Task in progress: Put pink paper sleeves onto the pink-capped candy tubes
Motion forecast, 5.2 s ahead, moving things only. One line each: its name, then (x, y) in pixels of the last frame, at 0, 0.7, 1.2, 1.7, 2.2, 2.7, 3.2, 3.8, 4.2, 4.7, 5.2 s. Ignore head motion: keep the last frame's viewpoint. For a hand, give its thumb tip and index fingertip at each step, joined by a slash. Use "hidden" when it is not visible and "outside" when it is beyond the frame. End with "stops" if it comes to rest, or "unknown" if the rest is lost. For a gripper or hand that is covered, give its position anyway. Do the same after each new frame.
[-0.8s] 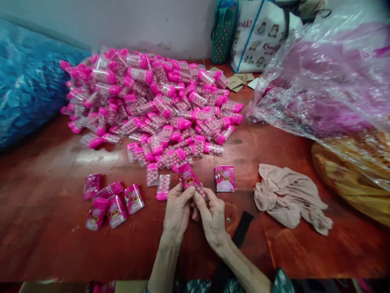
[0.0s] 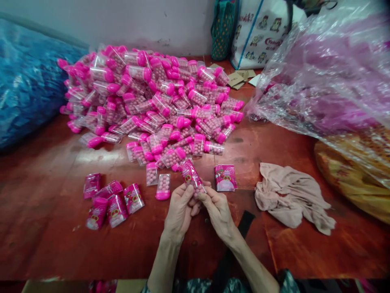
pink-capped candy tube: (194, 181) (198, 179) (193, 180) (195, 181) (193, 185) (188, 184) (196, 185) (198, 181) (206, 186) (211, 194) (207, 198)
pink printed sleeve: (191, 174) (196, 176) (191, 178) (194, 179) (192, 185) (188, 183) (196, 184) (197, 181) (206, 186) (211, 194) (207, 198)
left hand: (194, 185)/(203, 184) (199, 188)/(204, 188) (194, 185)/(200, 184) (198, 188)/(203, 184) (201, 193)/(205, 189) (187, 184)/(196, 185) (199, 189)/(199, 191) (197, 189)/(200, 186) (203, 199)/(205, 188) (203, 192)/(209, 194) (196, 190)/(210, 195)
right hand: (199, 193)/(190, 196) (204, 192)/(195, 196) (200, 194)/(192, 198) (203, 194)/(196, 200) (204, 195)/(196, 203) (196, 200)/(200, 194) (202, 200)/(203, 185) (203, 197)/(201, 185) (208, 196)/(211, 179) (211, 190)/(212, 184) (216, 189)/(210, 184)

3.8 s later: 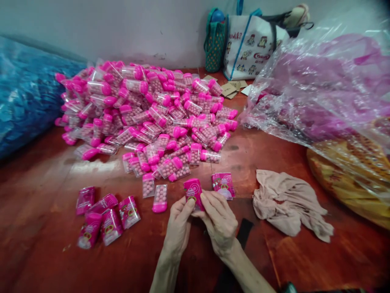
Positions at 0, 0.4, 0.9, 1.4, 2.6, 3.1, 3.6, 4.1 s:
pink-capped candy tube: (194, 195) (203, 199) (207, 207) (204, 211) (185, 214) (115, 207) stops
pink printed sleeve: (194, 195) (203, 199) (207, 207) (204, 211) (185, 214) (115, 207) stops
left hand: (195, 200)/(197, 197) (201, 211)/(203, 199) (201, 203)/(208, 205) (194, 202)/(208, 206) (185, 227)/(183, 204) (133, 210)/(109, 199) (149, 198)/(134, 184) (230, 213)/(233, 197)
right hand: (201, 209)/(199, 196) (206, 208)/(209, 189) (209, 201)/(209, 195) (213, 200)/(208, 195) (221, 199)/(214, 192) (215, 203)/(208, 198) (266, 203)/(267, 189) (281, 202)/(274, 209)

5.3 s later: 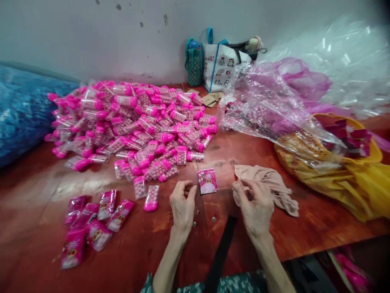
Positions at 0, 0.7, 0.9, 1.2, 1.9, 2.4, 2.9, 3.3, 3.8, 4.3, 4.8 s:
pink printed sleeve: (207, 181) (207, 181) (203, 184) (200, 186) (202, 186) (220, 185) (212, 190) (201, 199) (196, 203) (191, 202) (191, 206)
stack of pink sleeves: (207, 181) (207, 181) (202, 186) (198, 189) (201, 189) (200, 189) stops
left hand: (196, 187)/(195, 185) (202, 185)/(202, 181) (196, 190)/(197, 187) (193, 194)/(194, 191) (196, 194)/(196, 190) (194, 195)/(197, 190) (194, 194)/(194, 190) (199, 197)/(198, 196) (194, 199)/(192, 198) (191, 195)/(190, 196) (187, 195)/(188, 202)
right hand: (237, 186)/(241, 182) (215, 182)/(216, 181) (209, 186)/(210, 189) (206, 189)/(206, 192) (213, 189)/(209, 193) (229, 189)/(224, 186) (219, 190)/(217, 202) (206, 201)/(203, 208) (201, 204)/(197, 213) (193, 206)/(194, 210) (194, 204)/(198, 219)

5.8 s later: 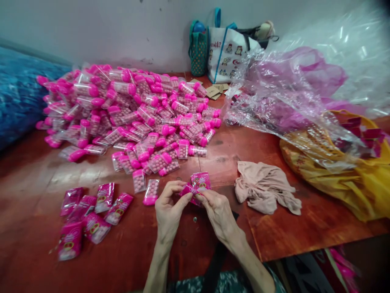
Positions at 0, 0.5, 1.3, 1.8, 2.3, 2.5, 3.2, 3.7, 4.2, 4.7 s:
pink-capped candy tube: (151, 191) (151, 191) (151, 191) (151, 191) (151, 191) (151, 191) (151, 191) (177, 204) (181, 201) (180, 197)
pink printed sleeve: (191, 194) (181, 193) (180, 192) (188, 196) (171, 203) (146, 211) (142, 198) (158, 196) (166, 191) (164, 187)
left hand: (189, 194)/(186, 192) (177, 188)/(174, 186) (173, 185)/(172, 186) (185, 190)/(187, 185) (167, 199)/(168, 198) (135, 204)/(133, 204) (128, 193)/(126, 193) (150, 190)/(148, 188) (160, 185)/(159, 184) (168, 184)/(159, 176)
right hand: (199, 196)/(196, 204) (205, 191)/(199, 192) (194, 197)/(190, 199) (202, 196)/(197, 191) (184, 206)/(181, 213) (168, 211)/(161, 210) (170, 206)/(165, 200) (178, 206)/(187, 193) (186, 203)/(185, 192) (189, 200)/(186, 191)

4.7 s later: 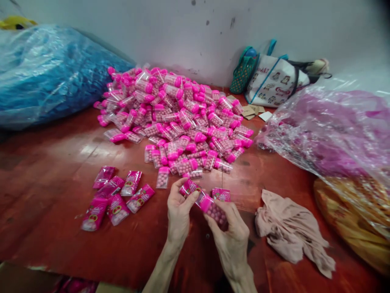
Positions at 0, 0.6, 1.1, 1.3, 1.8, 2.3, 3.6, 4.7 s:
pink-capped candy tube: (213, 210) (213, 210) (215, 210) (214, 210) (213, 209) (215, 209) (206, 205) (216, 208)
pink printed sleeve: (192, 192) (194, 191) (196, 189) (195, 188) (192, 189) (201, 190) (200, 185) (216, 204)
left hand: (197, 191)/(189, 180) (200, 193)/(199, 191) (204, 197)/(203, 190) (205, 197)/(204, 189) (202, 195)/(203, 187) (211, 200)/(212, 193) (204, 195)/(209, 195) (219, 216)/(223, 219)
right hand: (213, 214)/(212, 203) (214, 214)/(215, 203) (210, 212)/(217, 202) (209, 212)/(214, 202) (205, 213)/(212, 203) (211, 211)/(218, 203) (201, 219)/(211, 198) (207, 223)/(221, 213)

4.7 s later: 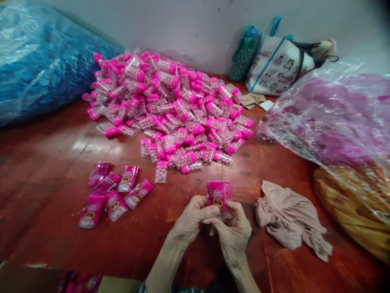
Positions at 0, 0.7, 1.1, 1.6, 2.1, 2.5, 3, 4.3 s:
pink-capped candy tube: (217, 202) (220, 201) (203, 190) (151, 204) (88, 220) stops
pink printed sleeve: (216, 197) (220, 199) (203, 190) (151, 204) (88, 220) stops
pink printed sleeve: hidden hidden (222, 194) (222, 194) (222, 194) (222, 194) (222, 194) (235, 194)
left hand: (220, 209)/(224, 211) (223, 214)/(224, 216) (207, 200)/(211, 198) (117, 190)/(90, 183) (191, 196)/(189, 187) (262, 223)/(271, 209) (257, 209)/(259, 199) (196, 193)/(187, 181)
right hand: (208, 216)/(222, 206) (211, 218)/(218, 208) (221, 214)/(224, 201) (270, 210)/(272, 205) (279, 216)/(278, 208) (287, 227)/(283, 221) (286, 221)/(281, 219) (242, 197)/(236, 203)

